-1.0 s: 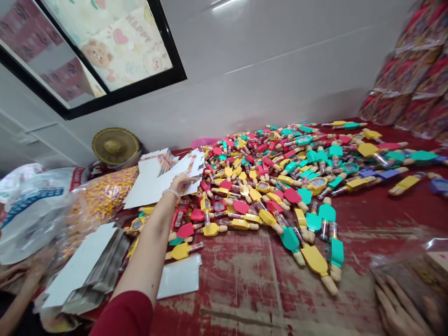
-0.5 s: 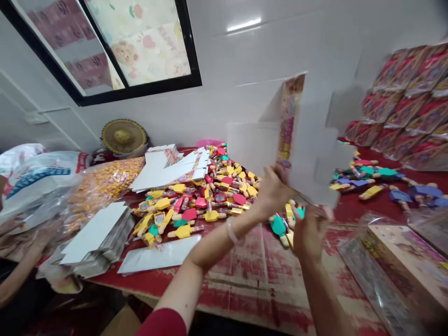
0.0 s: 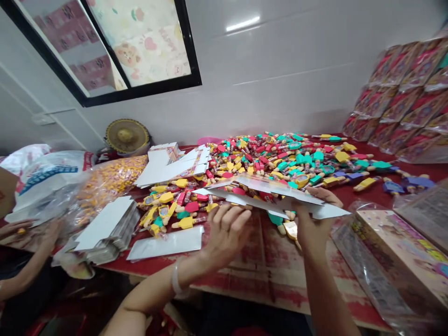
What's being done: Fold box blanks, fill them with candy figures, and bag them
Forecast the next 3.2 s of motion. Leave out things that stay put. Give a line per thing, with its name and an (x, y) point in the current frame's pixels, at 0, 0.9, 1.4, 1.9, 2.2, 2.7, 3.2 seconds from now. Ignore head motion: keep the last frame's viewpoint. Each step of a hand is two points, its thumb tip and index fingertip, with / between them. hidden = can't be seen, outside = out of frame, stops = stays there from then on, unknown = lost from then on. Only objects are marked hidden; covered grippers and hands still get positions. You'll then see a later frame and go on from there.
printed cardboard display box: (270, 193) (253, 208) (261, 210) (258, 211) (257, 208) (248, 230) (253, 192)
left hand: (250, 228)/(250, 216) (260, 236)/(261, 223) (240, 219)/(227, 192) (236, 221)/(228, 200) (239, 214)/(227, 201) (237, 237)/(245, 238) (264, 253)/(265, 239)
right hand: (295, 200)/(315, 191) (277, 221)/(286, 198) (284, 221)/(299, 203) (283, 226)/(293, 210) (280, 219)/(293, 210) unknown

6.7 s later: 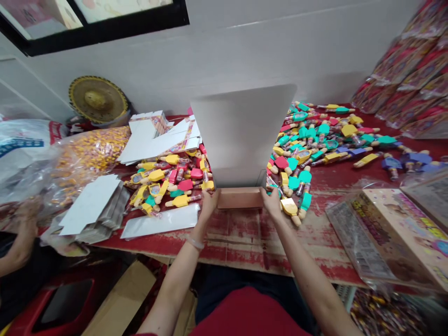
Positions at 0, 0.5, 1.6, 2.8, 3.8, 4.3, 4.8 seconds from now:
printed cardboard display box: (239, 154) (240, 159) (246, 152) (248, 151) (240, 153) stops
yellow candy figure: (289, 206) (289, 206) (235, 197) (224, 189) (225, 183) (224, 185) (217, 191)
yellow candy figure: (285, 179) (285, 179) (285, 179) (285, 179) (293, 182) (263, 196) (224, 195)
left hand: (218, 189)/(211, 187) (243, 195)/(242, 193) (250, 203)/(249, 195) (251, 205)/(250, 198) (226, 171)/(224, 172) (226, 171)/(224, 177) (226, 173)/(227, 175)
right hand: (262, 188)/(265, 188) (264, 192)/(266, 188) (240, 200)/(240, 196) (222, 185)/(225, 186) (284, 179)/(291, 176) (270, 205)/(268, 194) (228, 192)/(224, 192)

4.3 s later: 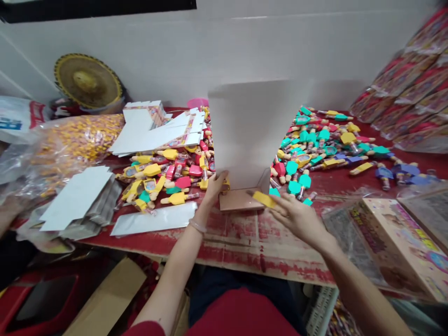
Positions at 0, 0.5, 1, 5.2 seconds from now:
printed cardboard display box: (246, 149) (248, 151) (217, 159) hidden
yellow candy figure: (225, 185) (217, 190) (209, 197) hidden
yellow candy figure: (265, 199) (223, 195) (212, 205) (225, 201)
green candy figure: (274, 193) (274, 193) (272, 196) (230, 187)
green candy figure: (307, 203) (307, 203) (307, 203) (240, 194)
left hand: (228, 171)/(225, 177) (228, 173)/(228, 174) (206, 186)/(205, 190) unknown
right hand: (273, 209)/(270, 197) (228, 192)/(224, 192) (267, 186)/(270, 182) (237, 194)/(233, 191)

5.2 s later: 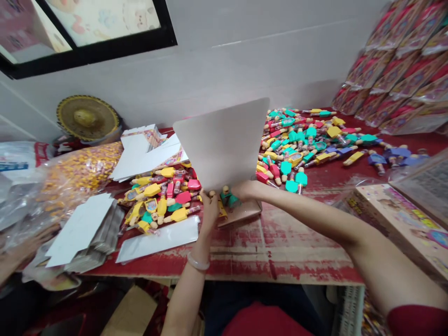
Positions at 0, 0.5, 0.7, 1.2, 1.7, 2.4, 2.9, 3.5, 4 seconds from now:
printed cardboard display box: hidden hidden hidden (225, 163) (229, 160) (228, 160) (222, 161) (206, 166) (207, 165)
green candy figure: (232, 200) (232, 197) (222, 203) stops
green candy figure: (292, 187) (292, 187) (290, 184) (250, 216) (237, 214) (235, 219) (229, 209) (222, 214) (222, 214)
red candy figure: (262, 176) (262, 176) (262, 176) (262, 176) (262, 176) (262, 176) (262, 176) (261, 189) (241, 190)
right hand: (235, 200)/(231, 198) (237, 196)/(238, 187) (281, 185)/(290, 179) (261, 218)/(256, 211) (242, 215)/(241, 212) (240, 222)/(240, 220) (233, 202)/(235, 188) (260, 197)/(262, 191) (233, 197)/(239, 190)

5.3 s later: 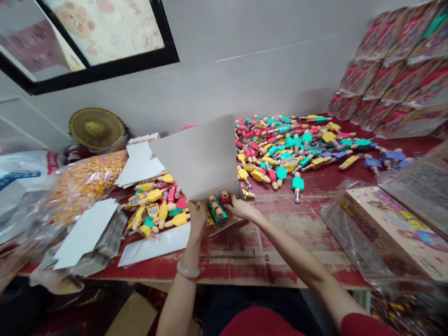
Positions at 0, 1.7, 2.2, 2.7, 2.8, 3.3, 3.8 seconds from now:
red candy figure: (272, 175) (272, 175) (273, 181) (274, 188) (277, 197) (237, 209) hidden
right hand: (226, 202)/(231, 200) (239, 204)/(244, 208) (235, 191)/(236, 192) (276, 191)/(280, 180) (281, 201)/(278, 189) (240, 205)/(242, 208) unknown

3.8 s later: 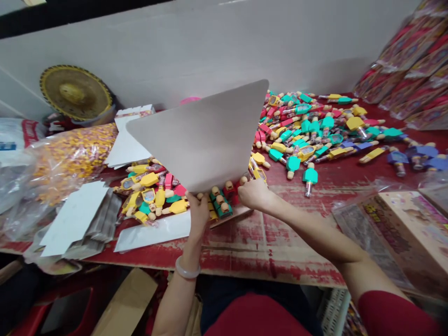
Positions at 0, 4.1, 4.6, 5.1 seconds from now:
printed cardboard display box: (206, 154) hidden (201, 164) (210, 159)
red candy figure: hidden (261, 130) (270, 164) (253, 203)

